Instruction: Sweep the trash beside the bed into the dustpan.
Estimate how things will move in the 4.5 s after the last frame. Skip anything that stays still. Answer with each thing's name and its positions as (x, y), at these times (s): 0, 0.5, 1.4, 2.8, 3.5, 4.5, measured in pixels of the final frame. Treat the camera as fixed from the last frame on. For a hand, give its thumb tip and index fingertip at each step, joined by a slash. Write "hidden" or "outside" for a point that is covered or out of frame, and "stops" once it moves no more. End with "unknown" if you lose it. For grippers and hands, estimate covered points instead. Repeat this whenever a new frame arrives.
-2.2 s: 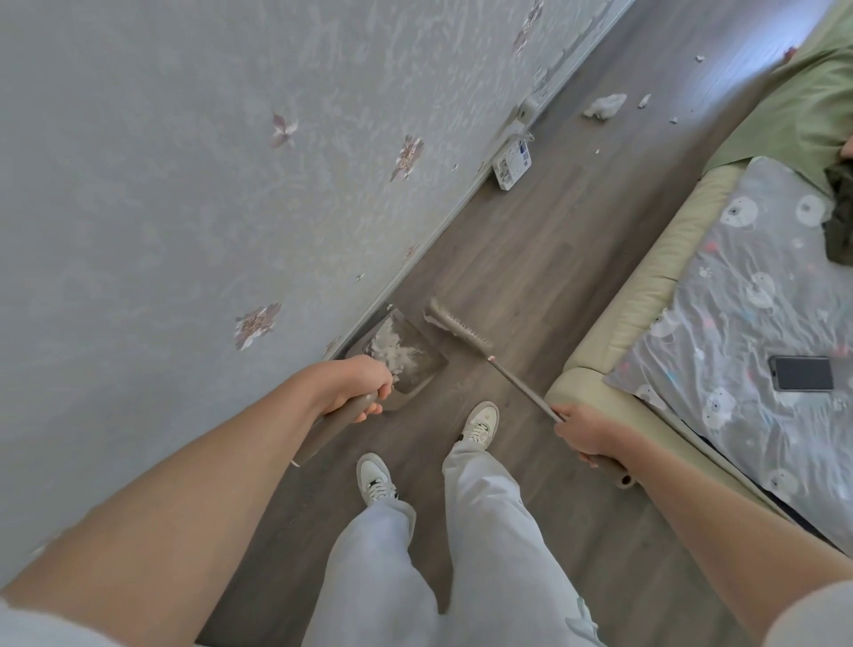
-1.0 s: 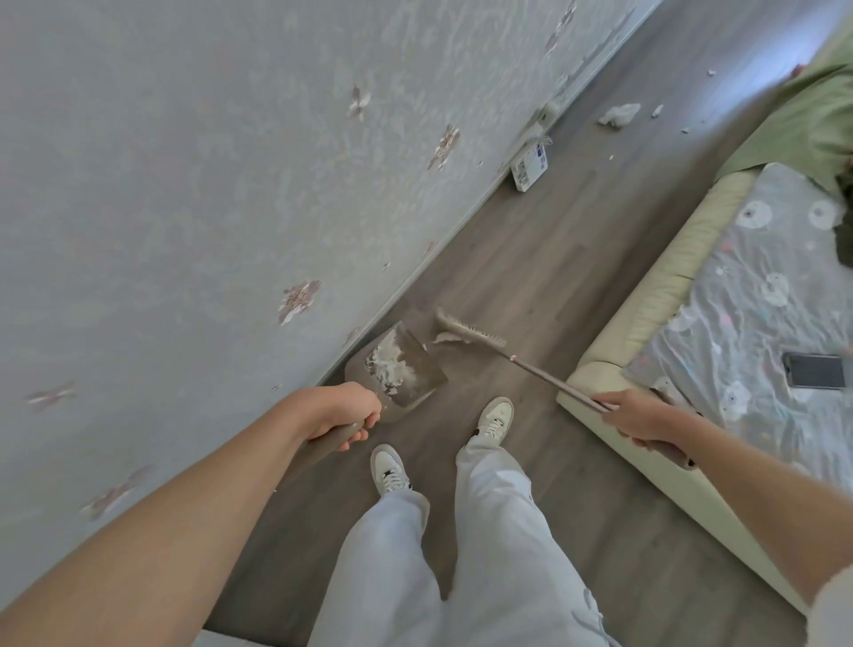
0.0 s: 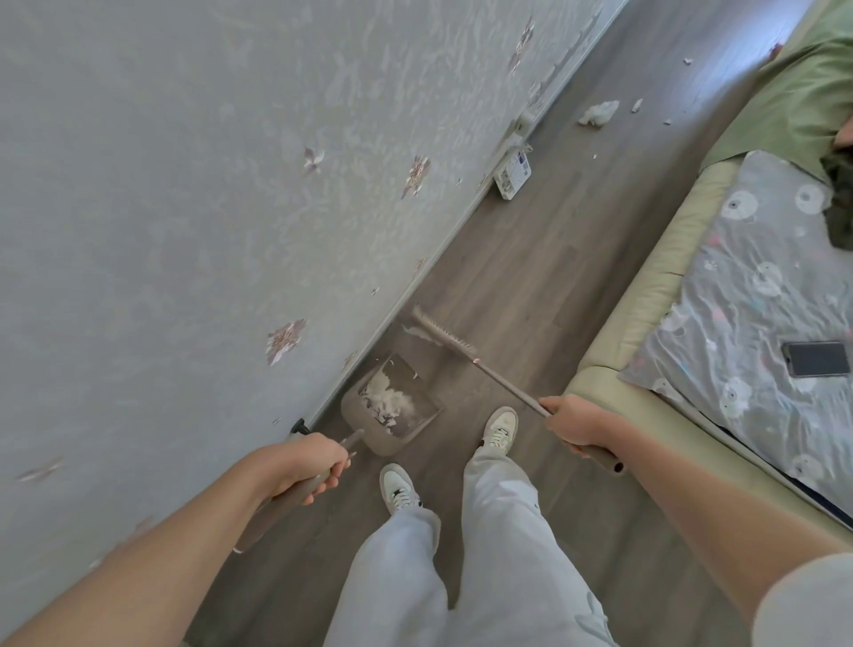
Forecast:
long-handled beige broom: (496, 376) (475, 393) (446, 415) (742, 125) outside (732, 21)
long-handled beige dustpan: (384, 408) (375, 416) (343, 439) (690, 67) outside outside
large crumpled white tissue: (600, 113) (600, 113) (600, 113) (600, 113) (600, 113) (680, 3)
left hand: (334, 473)/(345, 471) (314, 490)/(326, 485) (293, 502)/(306, 499) (668, 98)/(670, 105) outside outside
right hand: (562, 420)/(544, 425) (529, 433)/(518, 440) (514, 460)/(500, 466) (793, 185)/(770, 181) outside/(812, 6) (780, 34)/(761, 51)

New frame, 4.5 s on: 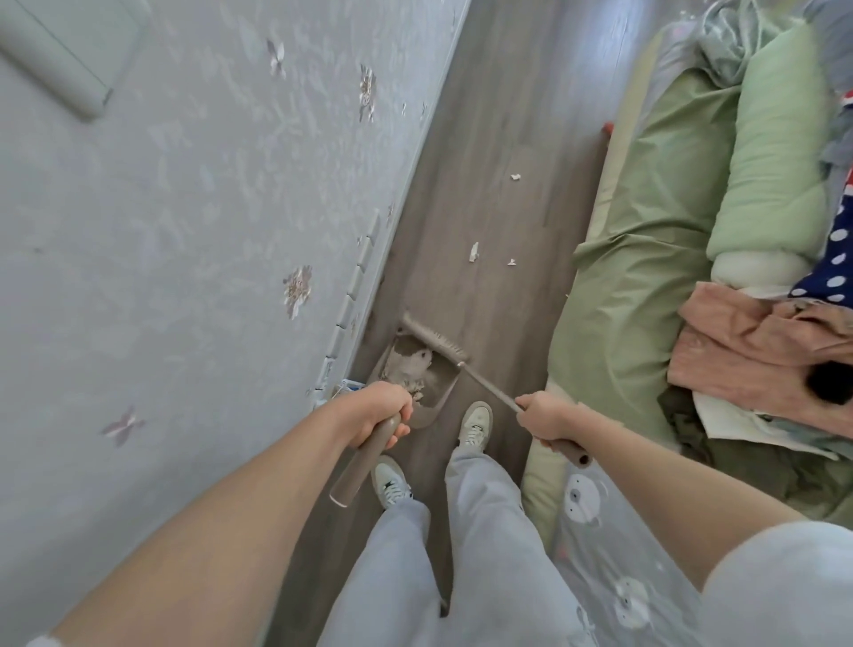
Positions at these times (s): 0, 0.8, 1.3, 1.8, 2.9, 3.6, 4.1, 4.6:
long-handled beige broom: (480, 379) (617, 235) (566, 196) (563, 208) (535, 175) (596, 105) (603, 60) (582, 56)
long-handled beige dustpan: (412, 383) (492, 228) (492, 176) (466, 151) (463, 138) (507, 80) (560, 19) (536, 9)
large crumpled white tissue: (411, 365) (497, 215) (498, 168) (475, 143) (469, 127) (509, 77) (555, 20) (539, 8)
left hand: (402, 418)/(411, 413) (472, 249)/(479, 251) (478, 189)/(474, 201) (457, 165)/(460, 180) (463, 162)/(470, 171) (489, 93)/(495, 96) (539, 36)/(545, 42) (534, 34)/(537, 40)
right hand: (535, 416)/(524, 419) (625, 275)/(610, 284) (573, 236)/(568, 231) (543, 228)/(537, 224) (580, 214)/(562, 219) (637, 141)/(625, 145) (647, 74)/(632, 91) (625, 67)/(613, 87)

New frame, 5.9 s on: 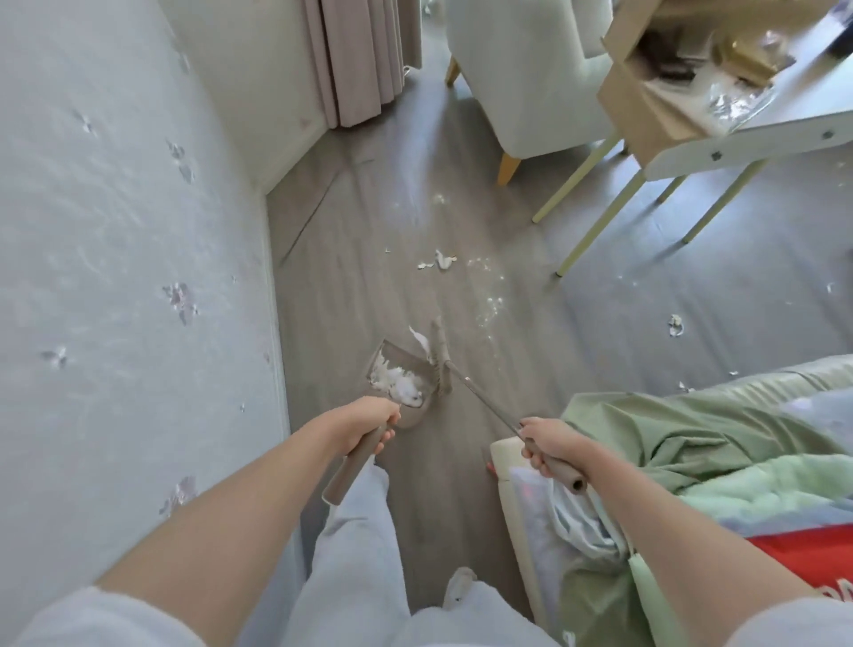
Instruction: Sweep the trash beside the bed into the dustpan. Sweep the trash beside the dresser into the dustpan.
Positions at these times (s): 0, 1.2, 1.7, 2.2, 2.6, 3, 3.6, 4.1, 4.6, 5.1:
long-handled beige broom: (480, 394) (493, 200) (464, 183) (475, 130) (439, 141) (419, 120) (442, 162) (427, 178) (416, 171) (425, 168)
long-handled beige dustpan: (397, 388) (427, 180) (405, 149) (382, 120) (386, 111) (372, 106) (342, 131) (355, 141) stops
large crumpled white tissue: (401, 386) (429, 181) (407, 151) (385, 121) (388, 112) (376, 107) (345, 132) (355, 143) stops
torn white tissue piece: (444, 260) (444, 260) (444, 260) (444, 260) (444, 260) (444, 260) (421, 255) (416, 267) hidden hidden
left hand: (392, 423)/(397, 421) (396, 189)/(400, 194) (379, 165)/(381, 172) (354, 133)/(358, 141) (362, 126)/(368, 130) (340, 123)/(346, 128) (315, 141)/(322, 146) (338, 150)/(345, 155) stops
right hand: (528, 435)/(519, 429) (492, 218)/(492, 218) (468, 199)/(463, 197) (488, 150)/(482, 156) (468, 154)/(459, 161) (449, 133)/(443, 141) (485, 160)/(475, 168) (460, 185)/(449, 191) (454, 170)/(446, 178) (463, 166)/(456, 173)

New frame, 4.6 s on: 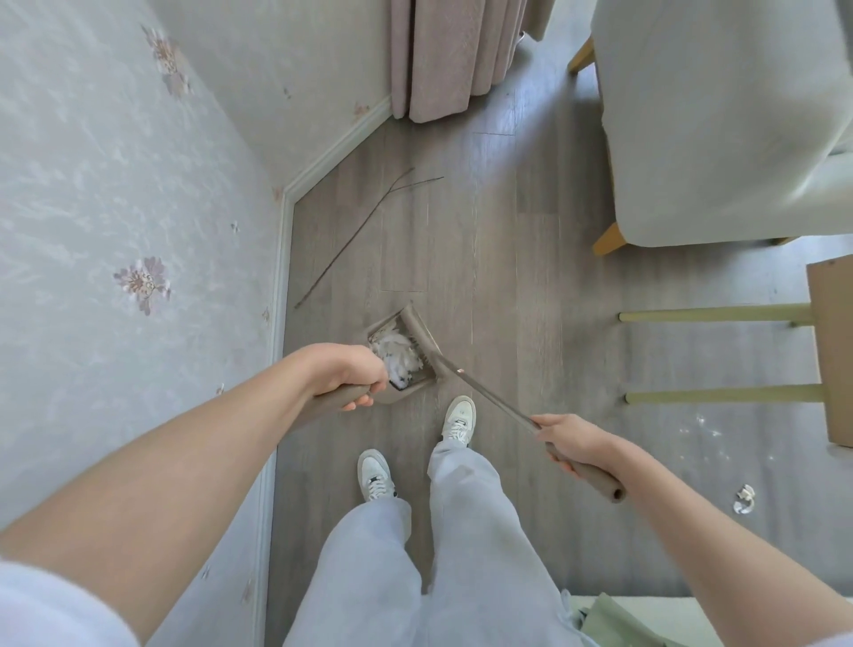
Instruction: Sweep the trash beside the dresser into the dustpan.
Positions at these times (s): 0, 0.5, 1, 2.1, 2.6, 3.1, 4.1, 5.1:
long-handled beige broom: (486, 392) (501, 395) (464, 394) (444, 425) (425, 454) (645, 586) outside outside
long-handled beige dustpan: (396, 359) (398, 364) (369, 386) (332, 419) (333, 439) (588, 490) outside outside
large crumpled white tissue: (396, 360) (394, 367) (369, 389) (333, 422) (336, 441) (580, 500) outside outside
left hand: (369, 389)/(380, 390) (363, 396)/(376, 396) (323, 429)/(338, 427) (283, 471)/(300, 468) (301, 471)/(320, 469) (538, 504)/(550, 514) outside outside
right hand: (546, 438)/(529, 420) (563, 443)/(546, 422) (513, 432)/(500, 436) (495, 463)/(476, 464) (479, 500)/(464, 497) outside outside outside

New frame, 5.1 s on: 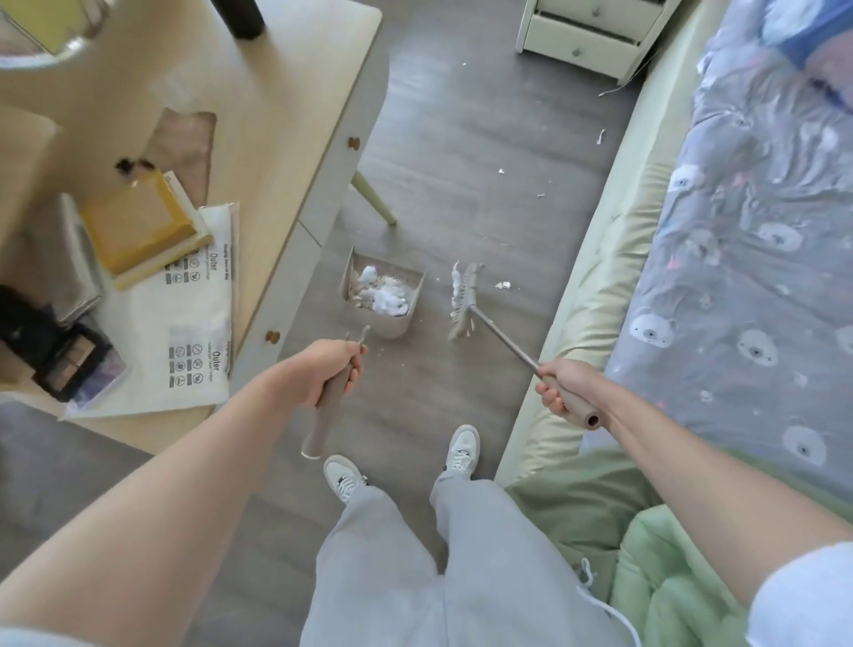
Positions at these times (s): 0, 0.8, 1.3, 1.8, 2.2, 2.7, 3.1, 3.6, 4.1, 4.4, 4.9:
long-handled beige broom: (501, 335) (426, 354) (457, 380) (532, 306) (484, 299) (505, 239) (527, 293) (528, 190) (608, 128) (573, 167) (544, 197)
long-handled beige dustpan: (380, 296) (329, 280) (335, 284) (373, 283) (382, 272) (364, 257) (395, 226) (445, 183) (489, 136) (484, 142) (484, 142)
large crumpled white tissue: (385, 297) (328, 278) (340, 280) (380, 282) (391, 270) (371, 257) (401, 229) (451, 187) (493, 141) (487, 146) (487, 149)
crumpled yellowish-white scrap: (461, 322) (461, 322) (461, 322) (515, 274) (555, 233) (555, 233) (555, 233) (555, 233) (555, 233) (505, 213) (479, 248)
left hand: (357, 359)/(366, 355) (330, 337)/(339, 332) (333, 345)/(340, 334) (356, 340)/(365, 334) (372, 328)/(381, 325) (362, 313)/(370, 308) (400, 269)/(402, 272) (428, 214)/(427, 229) (472, 160)/(469, 186) (465, 161)/(467, 179) (469, 160)/(474, 167)
right hand: (539, 372)/(537, 379) (472, 381)/(465, 376) (515, 406)/(505, 399) (576, 334)/(566, 328) (533, 320)/(523, 316) (536, 275)/(530, 270) (541, 310)/(534, 310) (530, 208)/(528, 206) (625, 157)/(615, 161) (605, 190)/(588, 192) (581, 221)/(565, 225)

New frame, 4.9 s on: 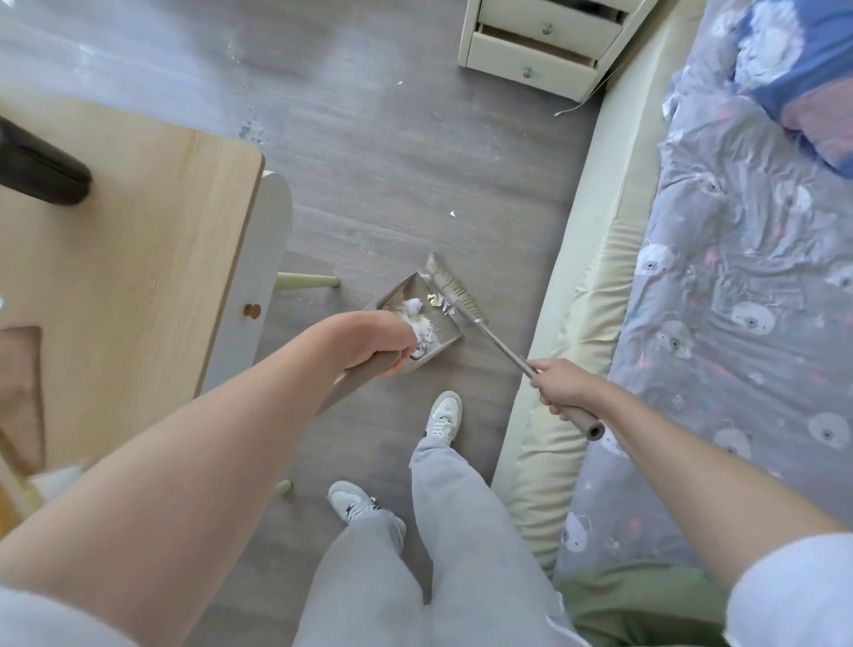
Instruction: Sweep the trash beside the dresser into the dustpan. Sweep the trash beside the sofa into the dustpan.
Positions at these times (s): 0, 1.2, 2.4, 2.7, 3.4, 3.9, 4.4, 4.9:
long-handled beige broom: (498, 343) (466, 394) (385, 386) (420, 418) (441, 460) (431, 420) (582, 211) (633, 81)
long-handled beige dustpan: (416, 324) (368, 389) (276, 452) (267, 463) (302, 473) (352, 437) (460, 189) outside
large crumpled white tissue: (421, 334) (371, 399) (283, 457) (274, 469) (308, 483) (356, 443) (468, 195) outside
crumpled yellowish-white scrap: (436, 302) (389, 345) hidden hidden hidden hidden (419, 230) hidden
left hand: (398, 357)/(407, 355) (336, 424)/(347, 415) (258, 523)/(256, 541) (249, 533)/(257, 532) (268, 548)/(272, 551) (323, 468)/(338, 463) (433, 251)/(434, 250) (439, 60)/(439, 52)
right hand: (543, 386)/(525, 375) (525, 429)/(510, 421) (439, 424)/(429, 426) (502, 449)/(484, 425) (514, 506)/(501, 478) (501, 457)/(485, 441) (618, 272)/(603, 271) (640, 116)/(638, 111)

